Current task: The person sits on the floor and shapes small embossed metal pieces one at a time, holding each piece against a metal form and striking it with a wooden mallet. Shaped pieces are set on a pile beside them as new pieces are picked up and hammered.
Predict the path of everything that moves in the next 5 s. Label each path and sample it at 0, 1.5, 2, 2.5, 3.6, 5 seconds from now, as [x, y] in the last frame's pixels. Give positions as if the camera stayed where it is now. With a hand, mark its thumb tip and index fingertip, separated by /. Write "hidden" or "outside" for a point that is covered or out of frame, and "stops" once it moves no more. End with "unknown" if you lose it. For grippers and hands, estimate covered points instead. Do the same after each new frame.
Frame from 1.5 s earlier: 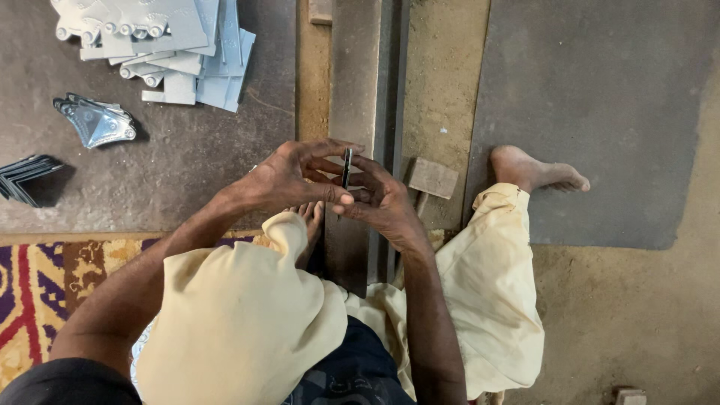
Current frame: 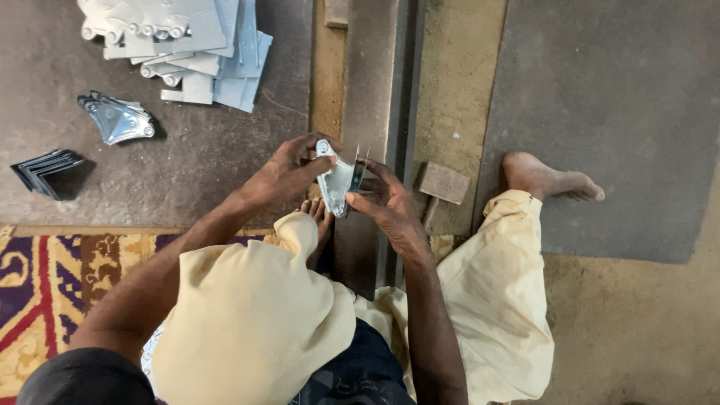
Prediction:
wooden mallet: [442, 189] [443, 190] [445, 188] [476, 108] [450, 92] [454, 56]
triangular embossed metal piece: [359, 172] [394, 94] stops
triangular embossed metal piece: [333, 180] [306, 134] stops
left hand: [330, 166]/[332, 150] [370, 86]/[367, 93] [371, 85]/[370, 91] [373, 84]/[372, 88] [374, 86]/[371, 93] [380, 85]/[374, 88]
right hand: [351, 198]/[362, 162] [417, 219]/[436, 221] [433, 230]/[424, 242] [460, 193]/[435, 214] [432, 182]/[418, 198] [440, 153]/[431, 171]

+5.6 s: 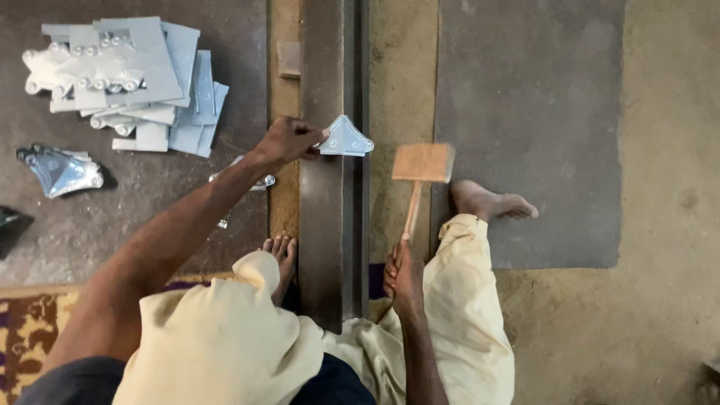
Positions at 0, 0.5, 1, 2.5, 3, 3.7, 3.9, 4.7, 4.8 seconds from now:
wooden mallet: [421, 172] [399, 204] [399, 204] [554, 168] [489, 164] [430, 170] [420, 195] [508, 179] [604, 203]
triangular embossed metal piece: [344, 138] [349, 157] [344, 169] [343, 153] [345, 152] [343, 151] [357, 147] [344, 149] [344, 150]
left hand: [328, 135]/[324, 142] [341, 149]/[329, 155] [340, 162]/[329, 168] [333, 146]/[327, 150] [336, 146]/[329, 151] [332, 146]/[323, 140] [346, 162]/[372, 152] [334, 143]/[327, 149] [335, 145]/[325, 150]
right hand: [406, 240]/[394, 263] [404, 207]/[406, 207] [352, 157]/[355, 169] [465, 253]/[436, 252] [427, 233]/[405, 245] [403, 241]/[392, 268] [401, 259]/[391, 284] [454, 267]/[427, 274] [471, 273]/[439, 273]

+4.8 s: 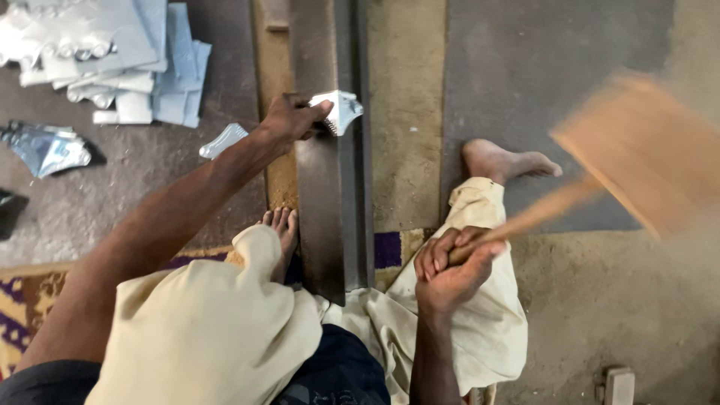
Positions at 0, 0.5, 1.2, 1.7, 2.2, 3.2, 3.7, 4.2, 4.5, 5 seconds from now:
wooden mallet: [630, 163] [540, 122] [411, 177] [411, 179] [409, 180] [411, 177] [412, 176] [413, 146] [583, 67] [409, 89]
triangular embossed metal piece: [339, 111] [342, 112] [222, 129] [209, 180] [17, 151] [64, 146] stops
triangular embossed metal piece: [227, 141] [227, 141] [227, 141] [227, 141] [227, 141] [238, 148] [337, 106] stops
left hand: [330, 106]/[321, 112] [332, 109]/[321, 112] [239, 160]/[241, 144] [216, 184]/[190, 165] [50, 151]/[19, 152] [233, 153]/[218, 134] [317, 100]/[316, 103] stops
right hand: [475, 241]/[441, 242] [438, 197]/[410, 211] [389, 232]/[388, 251] [383, 237]/[382, 251] [380, 235]/[379, 248] [382, 234]/[384, 248] [398, 229]/[392, 242] [400, 209]/[387, 230] [463, 208]/[433, 211] [387, 176]/[382, 198]

